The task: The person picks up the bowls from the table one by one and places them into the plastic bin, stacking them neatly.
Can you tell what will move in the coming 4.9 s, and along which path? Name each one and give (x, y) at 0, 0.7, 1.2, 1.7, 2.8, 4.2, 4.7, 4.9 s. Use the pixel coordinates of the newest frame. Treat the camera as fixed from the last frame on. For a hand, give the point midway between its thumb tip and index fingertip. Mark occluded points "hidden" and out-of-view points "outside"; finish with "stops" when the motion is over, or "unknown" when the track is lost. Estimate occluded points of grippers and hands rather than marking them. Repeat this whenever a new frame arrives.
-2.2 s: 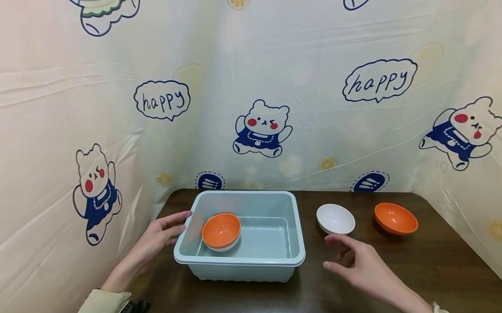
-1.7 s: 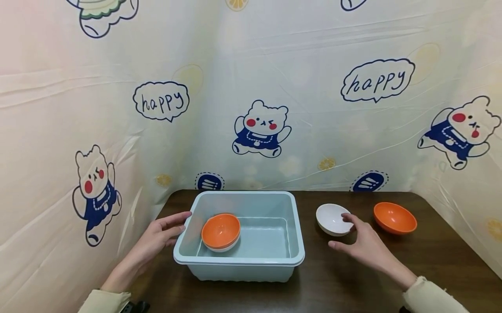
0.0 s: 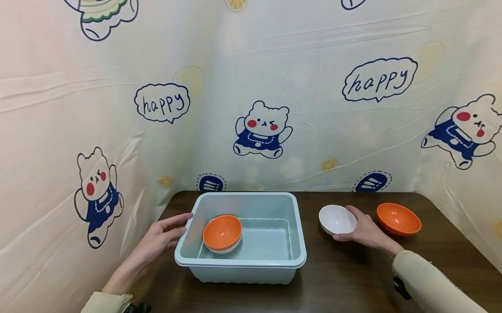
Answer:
white bowl: (338, 220) (338, 220) (337, 221) (340, 220) (341, 220) (337, 217) (330, 214) (326, 214)
right hand: (334, 221) (334, 222) (334, 222) (337, 220) (338, 221) (333, 215) (327, 211) (323, 211)

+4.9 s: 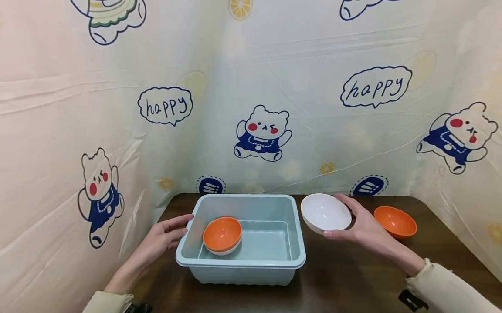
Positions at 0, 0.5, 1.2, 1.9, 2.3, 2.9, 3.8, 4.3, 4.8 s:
white bowl: (325, 214) (312, 213) (296, 210) (275, 208) (267, 207) (252, 204) (232, 205) (223, 206) (220, 207)
right hand: (323, 212) (309, 211) (292, 208) (271, 206) (263, 203) (248, 202) (228, 203) (219, 205) (216, 208)

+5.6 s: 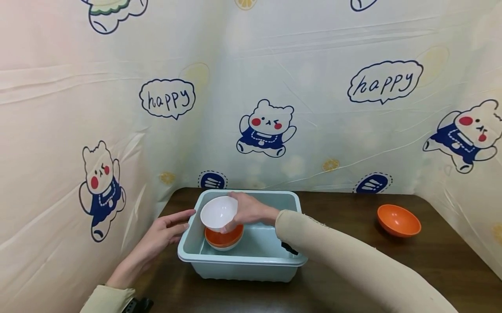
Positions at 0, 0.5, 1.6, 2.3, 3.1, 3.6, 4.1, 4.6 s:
white bowl: (219, 213) (220, 221) (220, 223) (220, 225) (221, 226) stops
right hand: (216, 213) (217, 219) (217, 221) (218, 222) (218, 223) (218, 224) (218, 225) (217, 214)

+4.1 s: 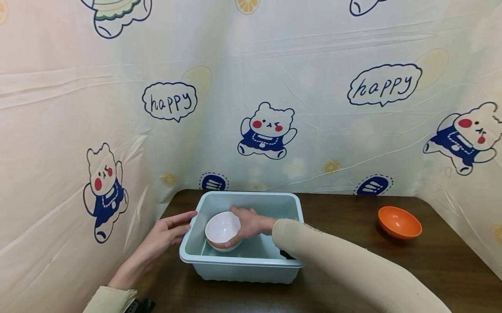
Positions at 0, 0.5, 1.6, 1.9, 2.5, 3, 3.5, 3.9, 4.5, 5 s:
right hand: (219, 226) (218, 216) (236, 206) (244, 211) (262, 222) (277, 231) (297, 237) (319, 238) (350, 242) (376, 236)

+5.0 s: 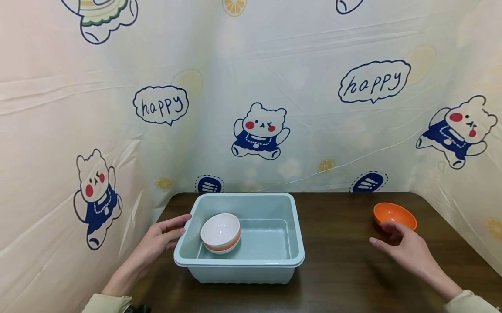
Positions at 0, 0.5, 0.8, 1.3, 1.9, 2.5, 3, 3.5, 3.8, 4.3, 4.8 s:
right hand: (370, 233) (389, 221) (392, 218) (395, 217) (392, 216) (391, 216) (392, 217) (394, 216) (395, 217) (394, 215) (388, 215)

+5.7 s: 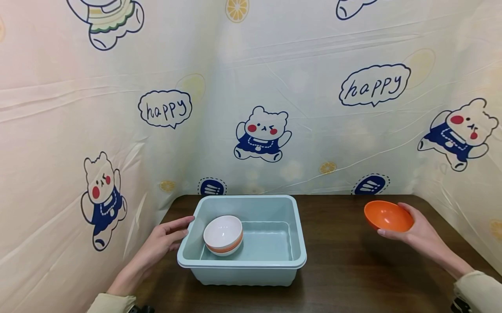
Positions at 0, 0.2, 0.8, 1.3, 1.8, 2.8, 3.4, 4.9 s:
orange bowl: (388, 218) (387, 217) (378, 215) (372, 215) (366, 215) (345, 213) (330, 211) (284, 204)
right hand: (385, 216) (382, 216) (373, 214) (366, 213) (360, 212) (339, 210) (322, 209) (277, 202)

